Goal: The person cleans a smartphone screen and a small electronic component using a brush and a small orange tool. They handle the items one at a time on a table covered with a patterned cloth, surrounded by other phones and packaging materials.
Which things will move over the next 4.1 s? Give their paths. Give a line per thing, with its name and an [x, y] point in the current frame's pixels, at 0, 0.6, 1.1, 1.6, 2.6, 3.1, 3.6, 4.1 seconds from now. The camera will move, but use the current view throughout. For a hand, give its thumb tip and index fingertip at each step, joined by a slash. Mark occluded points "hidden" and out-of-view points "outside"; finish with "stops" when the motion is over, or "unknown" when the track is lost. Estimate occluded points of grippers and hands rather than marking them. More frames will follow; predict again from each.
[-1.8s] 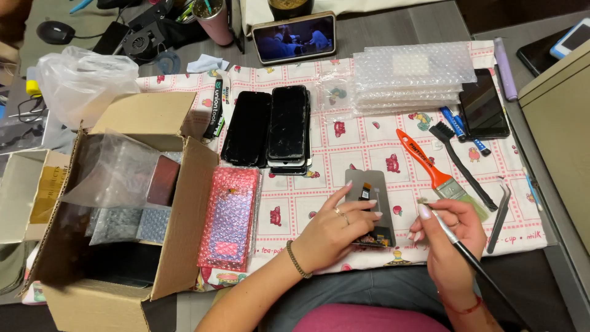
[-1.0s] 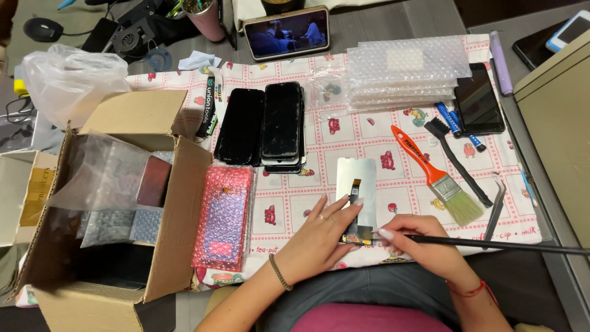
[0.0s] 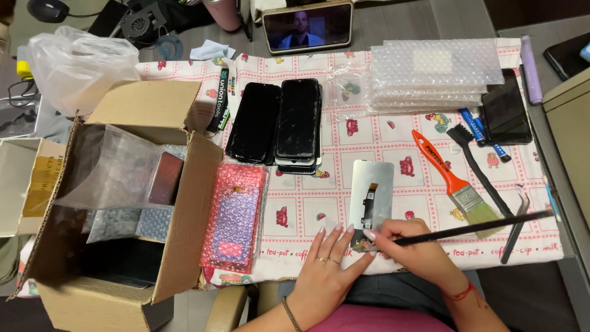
long thin black brush: [458, 231] [459, 236] [486, 253] [490, 247] [485, 248] [477, 257] [478, 252] [481, 245]
right hand: [371, 235]/[389, 253] [371, 234]/[394, 253] [391, 233]/[409, 251] [401, 229]/[419, 249] [405, 221]/[423, 242] [393, 217]/[398, 234] [382, 224]/[390, 237] [384, 228]/[396, 250]

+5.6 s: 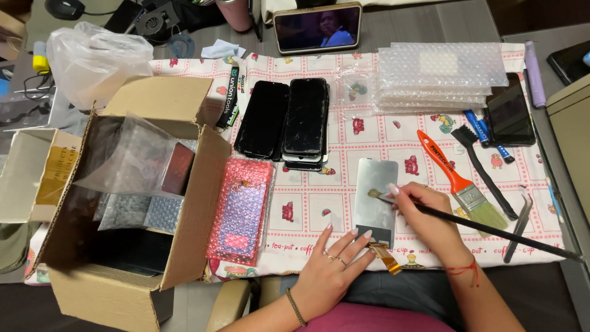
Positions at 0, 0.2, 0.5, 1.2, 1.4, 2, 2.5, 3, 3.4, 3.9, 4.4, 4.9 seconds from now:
long thin black brush: [475, 225] [471, 213] [480, 218] [464, 236] [469, 247] [455, 221] [441, 186] [471, 177] [475, 181] [486, 209] [487, 198] [469, 263]
right hand: [393, 188]/[386, 200] [387, 200]/[385, 216] [393, 197]/[391, 212] [388, 194]/[392, 212] [391, 201]/[397, 222] [378, 191]/[383, 209] [382, 160]/[384, 171] [398, 156]/[397, 174] [389, 197]/[397, 213] [396, 219]/[413, 235] [414, 162]/[417, 182] [394, 257]/[412, 271]

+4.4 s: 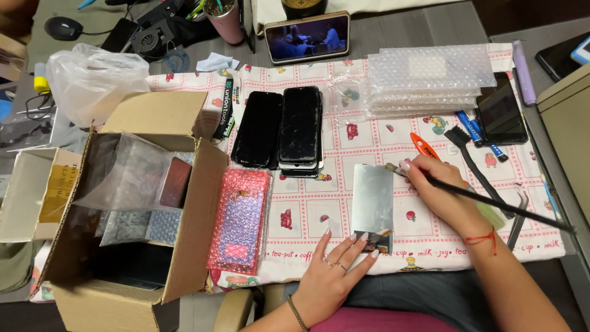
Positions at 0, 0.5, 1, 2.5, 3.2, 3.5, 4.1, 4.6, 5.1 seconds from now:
long thin black brush: [479, 198] [466, 263] [471, 229] [471, 160] [483, 164] [460, 167] [435, 178] [474, 207] [464, 231]
right hand: [407, 165]/[411, 185] [392, 260]/[410, 273] [386, 225]/[403, 247] [400, 157]/[392, 175] [412, 149]/[416, 175] [391, 169]/[389, 187] [363, 193]/[372, 209] [394, 210]/[416, 227] [380, 220]/[398, 235]

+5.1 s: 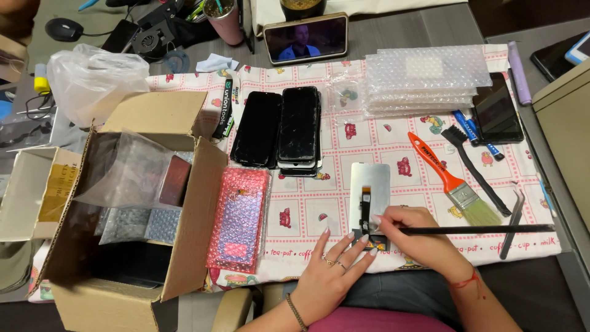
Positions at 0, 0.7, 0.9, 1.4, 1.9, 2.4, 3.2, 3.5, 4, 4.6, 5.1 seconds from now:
long thin black brush: [463, 230] [471, 221] [461, 225] [450, 225] [444, 227] [447, 229] stops
left hand: [354, 267]/[372, 254] [355, 268]/[372, 256] [353, 266]/[372, 254] [352, 270]/[374, 259] [362, 271]/[360, 255] [363, 273]/[351, 247] [355, 272]/[359, 268] stops
right hand: [380, 219]/[397, 234] [384, 226]/[406, 241] [374, 230]/[384, 240] [370, 239]/[373, 241] [374, 247]/[369, 247] [368, 229]/[370, 229] [370, 228]/[366, 225] stops

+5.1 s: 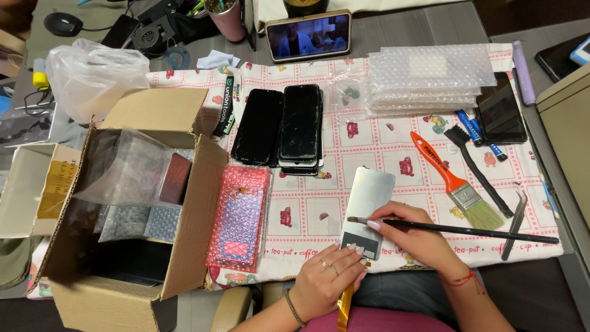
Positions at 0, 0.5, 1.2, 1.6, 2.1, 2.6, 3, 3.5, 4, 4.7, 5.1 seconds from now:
long thin black brush: [453, 230] [453, 230] [454, 230] [447, 228] [443, 229] [440, 236] [442, 253] [461, 264] [471, 250] [442, 194] [446, 192]
left hand: [363, 271]/[364, 265] [365, 272]/[364, 264] [365, 271]/[365, 264] [365, 271]/[364, 265] [364, 271]/[365, 264] [364, 272]/[363, 264] [361, 270]/[363, 263] [362, 270]/[362, 264] [362, 269]/[363, 263] [355, 257]/[344, 239] [327, 258]/[324, 250]
right hand: [374, 224]/[371, 222] [374, 224]/[371, 221] [374, 223]/[371, 222] [371, 239]/[370, 241] [367, 242]/[370, 248] [366, 247]/[370, 250] [365, 243]/[357, 240] [374, 246]/[373, 247] [390, 249]/[393, 256] [439, 218]/[451, 209] [418, 218]/[429, 200]

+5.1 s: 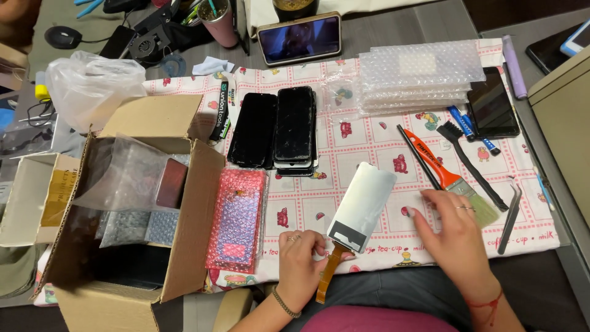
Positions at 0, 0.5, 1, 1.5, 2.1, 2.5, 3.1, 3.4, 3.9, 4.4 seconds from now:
phone screen panel with silver back and flex cable: [361, 207] [361, 207] [362, 213] [364, 215] [360, 211] [354, 220] [351, 221] [348, 218] [349, 216] [355, 217]
left hand: [325, 257]/[322, 249] [339, 252]/[332, 249] [344, 251]/[343, 243] [357, 264]/[344, 245] [331, 248]/[335, 236] [309, 229]/[313, 251] [305, 221]/[318, 214] [318, 233]/[304, 212] [335, 248]/[315, 217] [334, 251]/[321, 221]
right hand: [413, 214]/[424, 196] [384, 204]/[390, 178] [401, 197]/[402, 187] [418, 197]/[423, 188] [411, 203]/[414, 189] [407, 204]/[406, 191] [428, 189]/[422, 194] [431, 187]/[422, 194] [453, 195]/[464, 179] [450, 183]/[459, 175]

